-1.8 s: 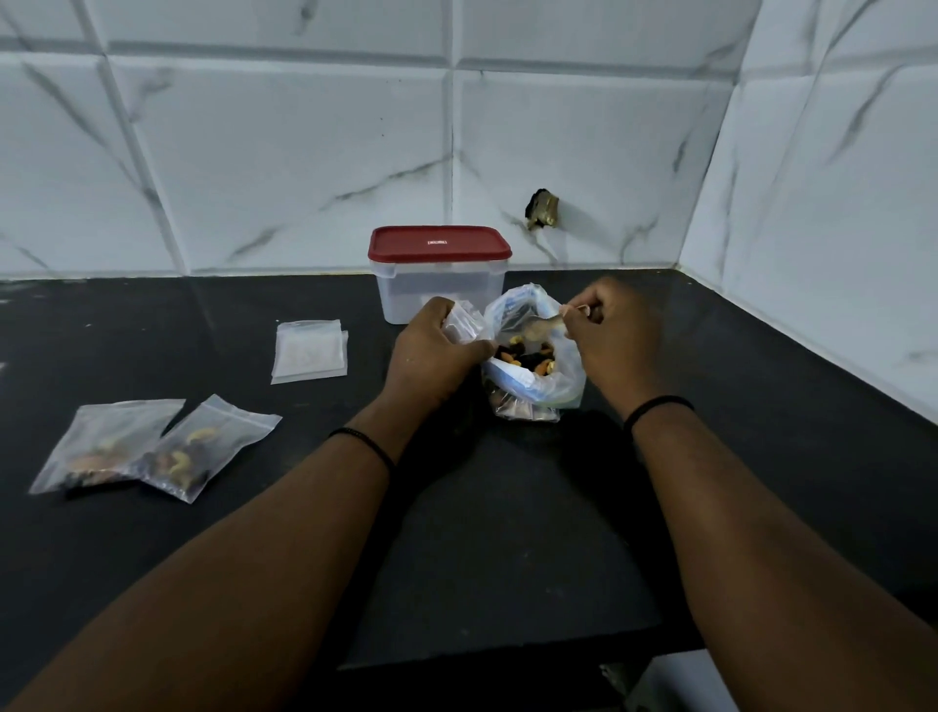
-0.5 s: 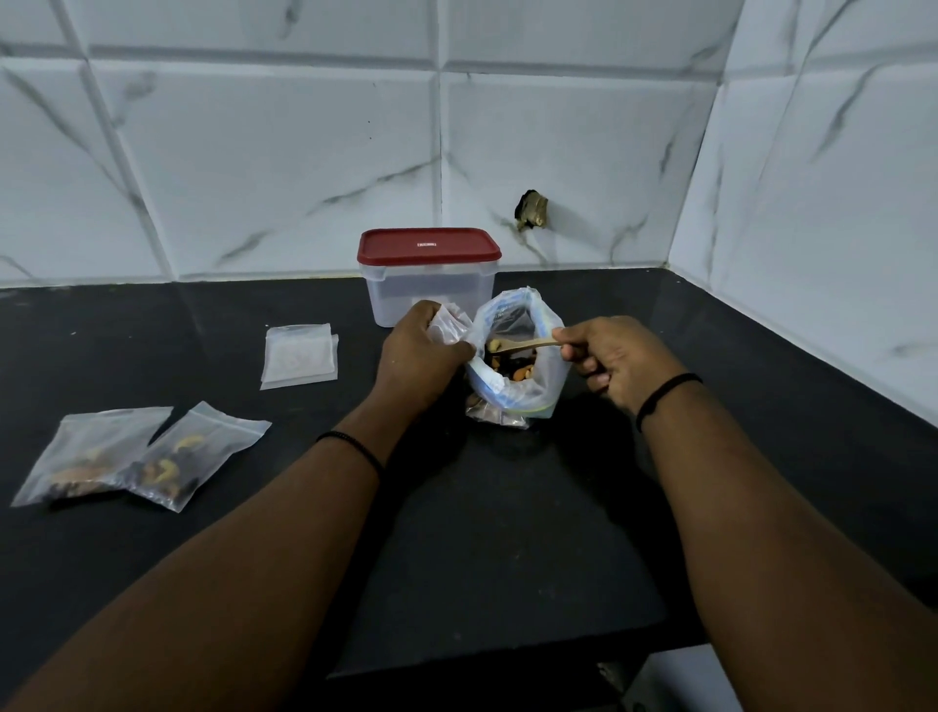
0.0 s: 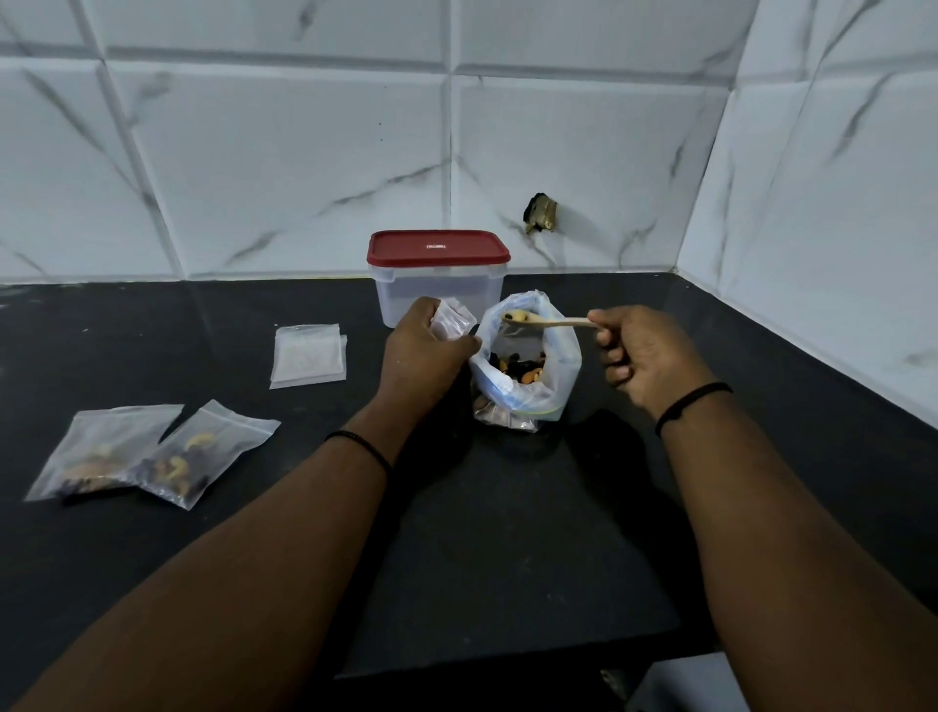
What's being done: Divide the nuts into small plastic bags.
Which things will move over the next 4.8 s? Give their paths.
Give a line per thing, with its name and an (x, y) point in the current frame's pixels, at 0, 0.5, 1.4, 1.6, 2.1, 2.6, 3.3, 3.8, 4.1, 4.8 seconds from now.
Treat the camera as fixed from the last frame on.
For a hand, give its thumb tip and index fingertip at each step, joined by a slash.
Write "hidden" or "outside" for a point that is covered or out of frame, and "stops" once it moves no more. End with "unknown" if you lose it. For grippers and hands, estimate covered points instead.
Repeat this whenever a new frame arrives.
small wooden spoon: (555, 321) (505, 309) (546, 337) (539, 346) (545, 357) (539, 355) (536, 359) (537, 328) (519, 306) (551, 344)
left hand: (475, 335)/(456, 308) (477, 334)/(453, 310) (484, 350)/(462, 328) (480, 349)/(460, 328) (468, 346)/(454, 326) (467, 346)/(455, 328) (463, 339)/(448, 318) (469, 332)/(448, 313) (469, 345)/(456, 322) (464, 335)/(444, 313)
right hand: (590, 319)/(595, 323) (529, 304)/(535, 311) (572, 322)/(565, 328) (560, 328)/(564, 340) (572, 342)/(581, 344) (564, 345)/(573, 350) (567, 350)/(571, 354) (576, 322)/(583, 325) (557, 298)/(559, 307) (570, 321)/(573, 330)

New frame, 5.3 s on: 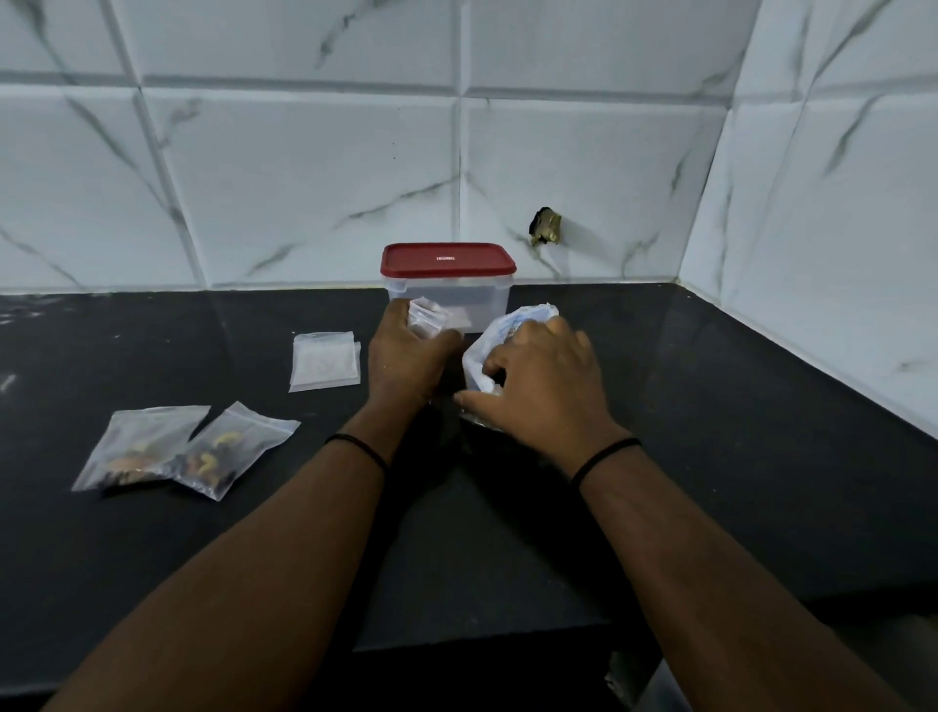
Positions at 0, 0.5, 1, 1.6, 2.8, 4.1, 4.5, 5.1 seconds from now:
white and blue plastic bag of nuts: (495, 357) (511, 354) (554, 358) stops
small clear zip bag: (428, 321) (426, 321) (456, 358) (462, 364) (248, 449) stops
small clear zip bag: (322, 360) (322, 360) (322, 360) (322, 360) (322, 360) (426, 339) (428, 351) (428, 330)
left hand: (455, 335)/(434, 318) (472, 303)/(437, 309) (433, 308)/(443, 330) (445, 326)/(450, 334) (273, 399)/(244, 386) (401, 310)/(405, 315) (411, 293)/(404, 328) (422, 334)/(419, 350)
right hand: (460, 386)/(493, 379) (510, 327)/(515, 339) (482, 338)/(481, 344) (487, 333)/(491, 348) (334, 376)/(344, 401) (437, 330)/(465, 320) (442, 325)/(446, 329) (453, 331)/(453, 345)

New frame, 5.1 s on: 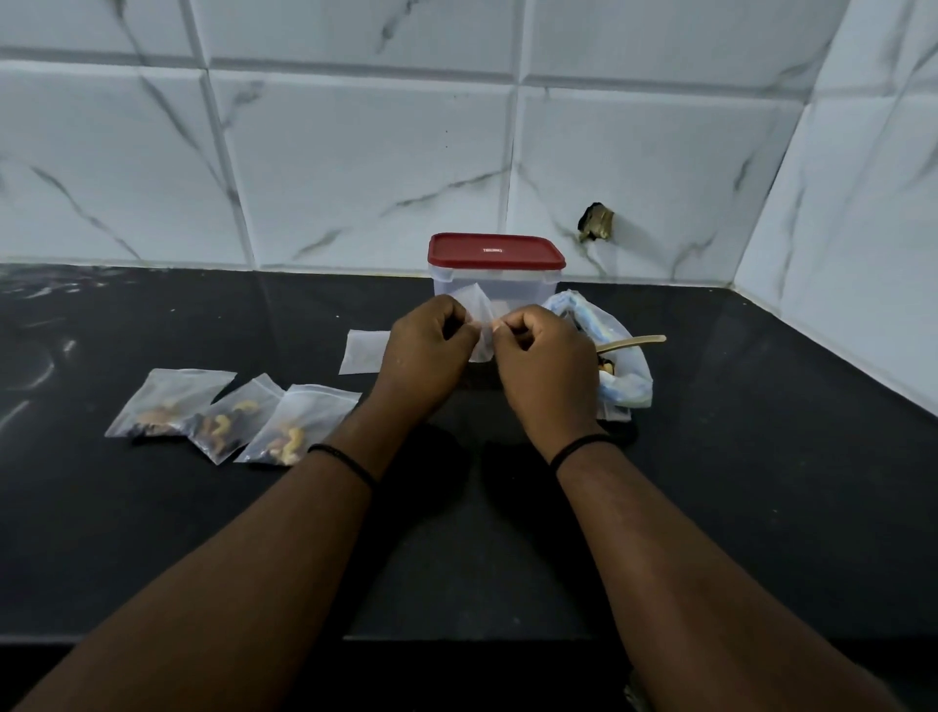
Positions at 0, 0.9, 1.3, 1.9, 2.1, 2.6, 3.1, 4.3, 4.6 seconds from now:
small wooden spoon: (611, 345) (611, 345) (611, 345) (611, 345) (611, 345) (611, 345) (618, 332) (621, 313) (609, 337)
small clear zip bag: (475, 321) (484, 333) (484, 334) (471, 343) (479, 345) (506, 345) (545, 334) (527, 338) (528, 338)
left hand: (469, 325)/(466, 341) (495, 367)/(474, 297) (496, 361)/(480, 313) (485, 364)/(470, 324) (519, 364)/(490, 326) (546, 364)/(514, 327) (578, 349)/(541, 334) (546, 356)/(535, 330) (545, 357)/(536, 330)
right hand: (502, 323)/(501, 338) (505, 336)/(510, 335) (492, 315)/(498, 331) (486, 312)/(498, 359) (488, 307)/(493, 368) (646, 287)/(654, 318) (628, 327)/(631, 328) (632, 296)/(633, 293) (639, 319)/(630, 318)

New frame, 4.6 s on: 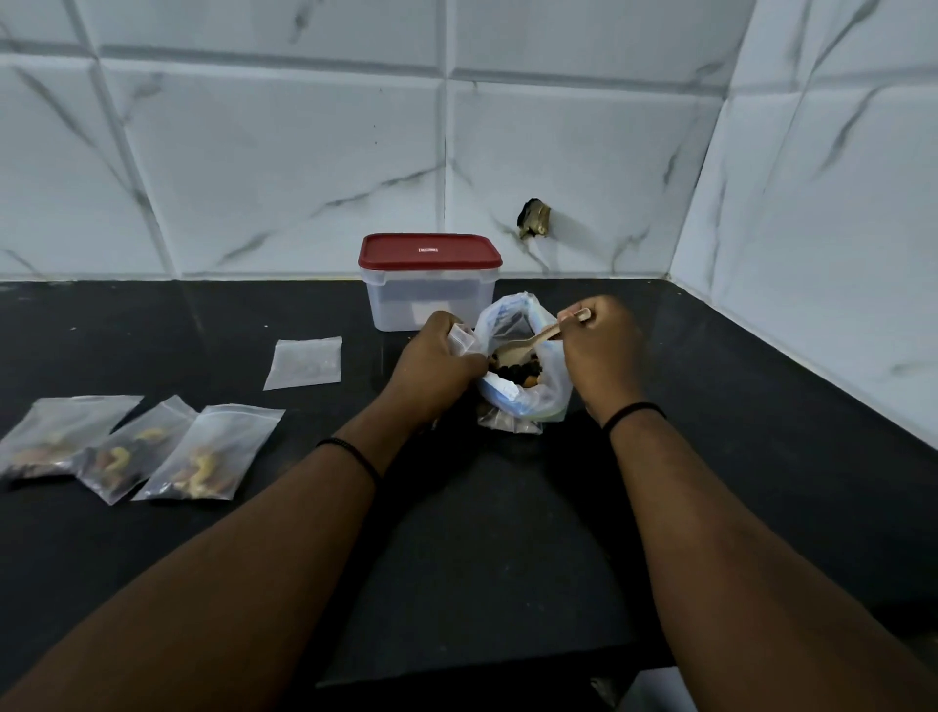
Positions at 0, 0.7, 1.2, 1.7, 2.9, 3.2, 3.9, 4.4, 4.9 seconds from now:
small wooden spoon: (542, 336) (549, 332) (512, 301) (557, 289) (552, 332) (543, 309) (563, 304) (531, 329) (535, 323)
small clear zip bag: (463, 341) (448, 336) (450, 333) (451, 333) (444, 333) (444, 333) (453, 341) stops
left hand: (481, 359)/(471, 332) (480, 338)/(458, 316) (491, 347)/(461, 315) (488, 342)/(455, 318) (479, 344)/(451, 316) (483, 350)/(453, 319) (486, 360)/(456, 334) stops
right hand: (573, 315)/(565, 315) (593, 317)/(584, 321) (540, 278)/(542, 280) (597, 270)/(595, 272) (592, 311)/(582, 315) (590, 291)/(585, 292) (593, 267)/(591, 264) (537, 303)/(532, 300) (546, 303)/(543, 303)

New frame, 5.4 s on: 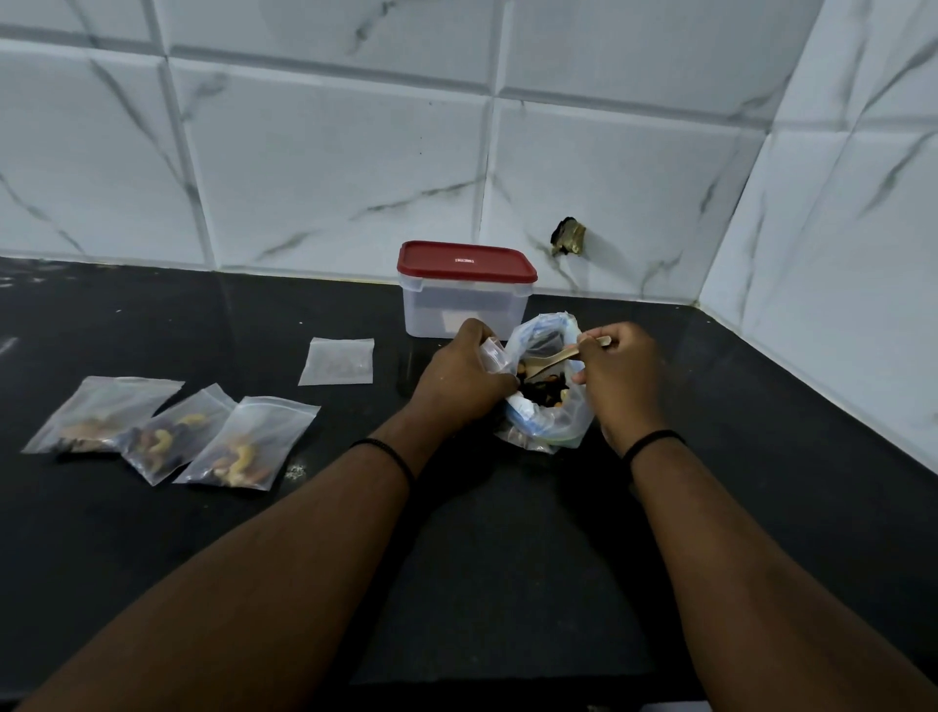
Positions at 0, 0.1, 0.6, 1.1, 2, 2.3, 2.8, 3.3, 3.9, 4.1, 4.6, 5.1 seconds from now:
small wooden spoon: (564, 355) (567, 356) (583, 363) (568, 325) (593, 342) (573, 356) (572, 363) (573, 370) (568, 378) (568, 380) (579, 341) (547, 310)
left hand: (518, 380)/(497, 339) (515, 379)/(497, 340) (513, 376)/(496, 339) (524, 370)/(496, 337) (512, 373)/(489, 343) (506, 370)/(487, 339) (498, 368)/(485, 341) (496, 362)/(483, 340) (494, 357)/(477, 337) (495, 356)/(477, 335) (511, 358)/(485, 335) (513, 360)/(487, 321)
right hand: (583, 336)/(580, 340) (588, 338)/(581, 339) (621, 356)/(622, 356) (614, 307)/(610, 309) (604, 326)/(602, 329) (593, 335)/(589, 337) (589, 344)/(584, 347) (584, 358)/(585, 358) (600, 364)/(594, 366) (600, 367)/(601, 367) (622, 333)/(618, 328) (558, 297)/(564, 293)

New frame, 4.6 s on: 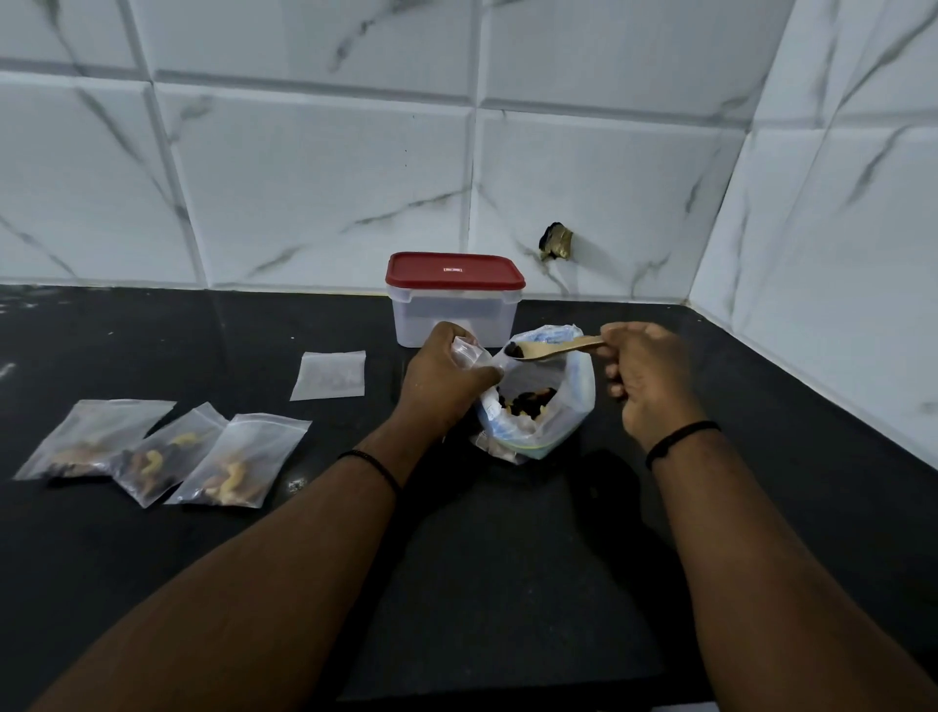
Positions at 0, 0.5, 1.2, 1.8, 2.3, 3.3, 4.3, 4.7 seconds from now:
small wooden spoon: (563, 346) (523, 319) (556, 377) (586, 356) stops
white and blue plastic bag of nuts: (535, 396) (535, 396) (535, 396) (548, 376) stops
small clear zip bag: (469, 354) (470, 352) (465, 355) (447, 343) (469, 371) (509, 383) (507, 376) (513, 383)
left hand: (500, 366)/(474, 343) (502, 367)/(475, 330) (484, 368)/(461, 348) (489, 336)/(452, 322) (425, 282)/(467, 317) (500, 345)/(500, 349) (488, 340)/(491, 350) (500, 344)/(499, 359)
right hand: (609, 336)/(604, 332) (541, 304)/(546, 301) (545, 335)/(559, 349) (555, 394)/(555, 386) (487, 341)/(493, 374) (521, 344)/(526, 351) (540, 342)/(538, 349) (533, 345)/(539, 367)

